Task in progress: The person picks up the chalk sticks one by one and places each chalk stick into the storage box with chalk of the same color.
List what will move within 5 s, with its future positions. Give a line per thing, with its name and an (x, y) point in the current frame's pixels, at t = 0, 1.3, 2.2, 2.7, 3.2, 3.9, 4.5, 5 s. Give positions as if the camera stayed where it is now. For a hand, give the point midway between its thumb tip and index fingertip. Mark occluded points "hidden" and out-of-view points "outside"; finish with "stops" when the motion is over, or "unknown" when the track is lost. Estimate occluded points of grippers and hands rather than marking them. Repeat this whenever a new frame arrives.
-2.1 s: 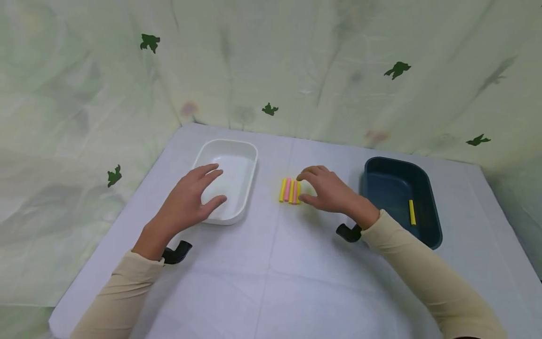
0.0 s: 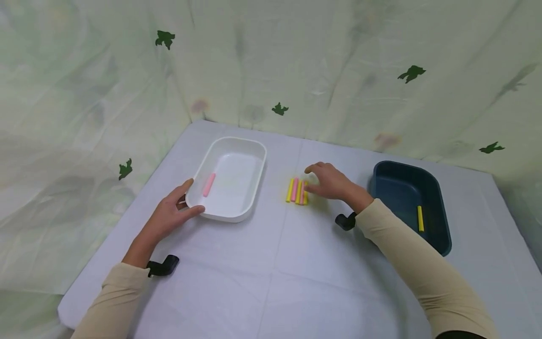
right hand: (297, 181) (281, 190) (282, 190) (278, 190) (278, 190) (282, 190) (283, 191) (284, 186)

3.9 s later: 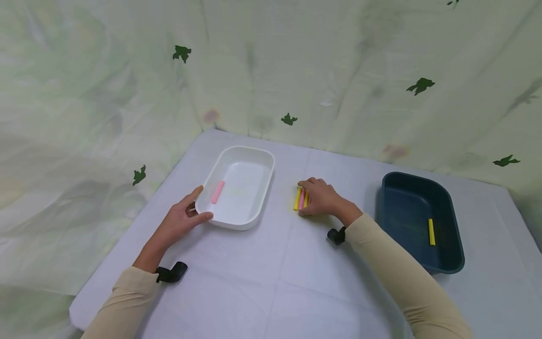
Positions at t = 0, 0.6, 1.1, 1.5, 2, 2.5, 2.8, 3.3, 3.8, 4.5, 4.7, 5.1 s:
pink chalk stick: (302, 199) (302, 198) (303, 193) (298, 190) (284, 187) (269, 183) (260, 183) (259, 185) (259, 188) (260, 191) (260, 193) (225, 189)
right hand: (290, 198) (291, 199) (292, 194) (288, 189) (275, 185) (259, 181) (250, 183) (249, 186) stops

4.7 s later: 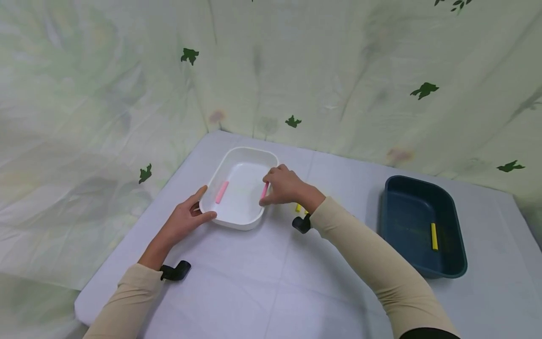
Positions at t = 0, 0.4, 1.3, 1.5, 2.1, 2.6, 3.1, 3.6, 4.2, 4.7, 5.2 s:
pink chalk stick: (264, 192) (229, 187) stops
pink chalk stick: (313, 204) (313, 204) (313, 204) (313, 204) (313, 204) (313, 204) (313, 204) (314, 201) (313, 201) (316, 198) (318, 191)
right hand: (254, 192) (254, 190) (295, 195) (305, 194) (311, 198) (304, 200) (303, 204) (302, 204) (303, 204) (305, 198) (308, 191)

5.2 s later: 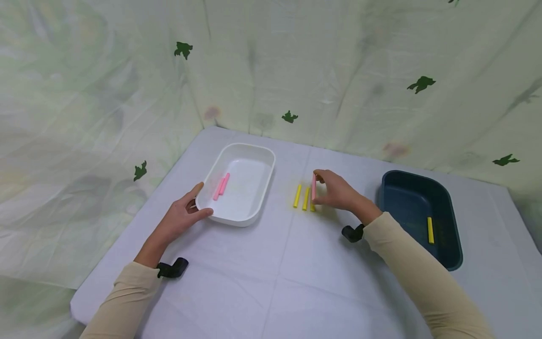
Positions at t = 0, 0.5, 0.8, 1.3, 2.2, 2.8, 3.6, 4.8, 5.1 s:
pink chalk stick: (314, 187) (313, 187) (310, 186) (298, 185) (273, 185) (264, 184) stops
right hand: (305, 187) (303, 188) (301, 187) (289, 186) (263, 186) (254, 185) stops

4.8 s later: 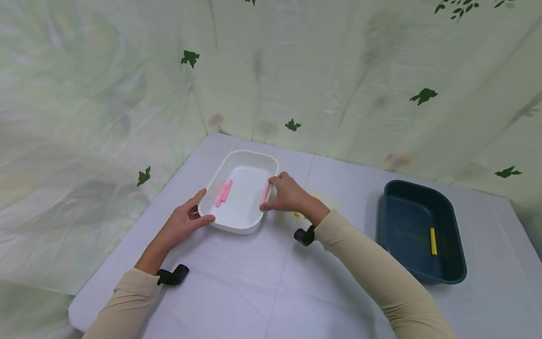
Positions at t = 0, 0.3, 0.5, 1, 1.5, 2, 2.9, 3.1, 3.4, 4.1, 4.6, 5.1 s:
pink chalk stick: (266, 193) (267, 193) (267, 193) (267, 193) (232, 193) stops
right hand: (256, 195) (257, 195) (257, 195) (257, 195) (257, 194) (264, 191) (317, 220) (330, 222) (348, 225) (439, 244) (446, 255) (447, 259)

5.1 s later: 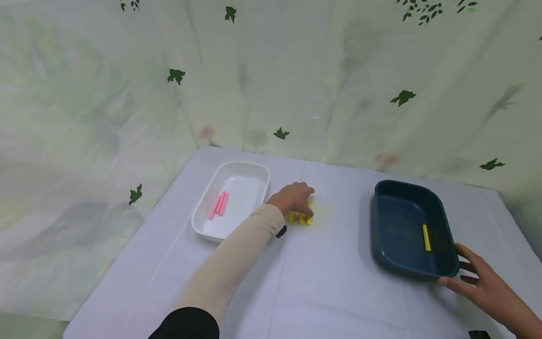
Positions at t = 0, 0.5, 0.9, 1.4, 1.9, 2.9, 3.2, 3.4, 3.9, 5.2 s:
yellow chalk stick: (310, 215) (308, 212) (308, 211) (314, 202) (316, 196) (348, 191) (359, 197) (364, 201) (374, 207) (381, 215)
left hand: (305, 204) (300, 215) (299, 215) (307, 202) (311, 197) (342, 193) (352, 198) (357, 202) (367, 209) (376, 216)

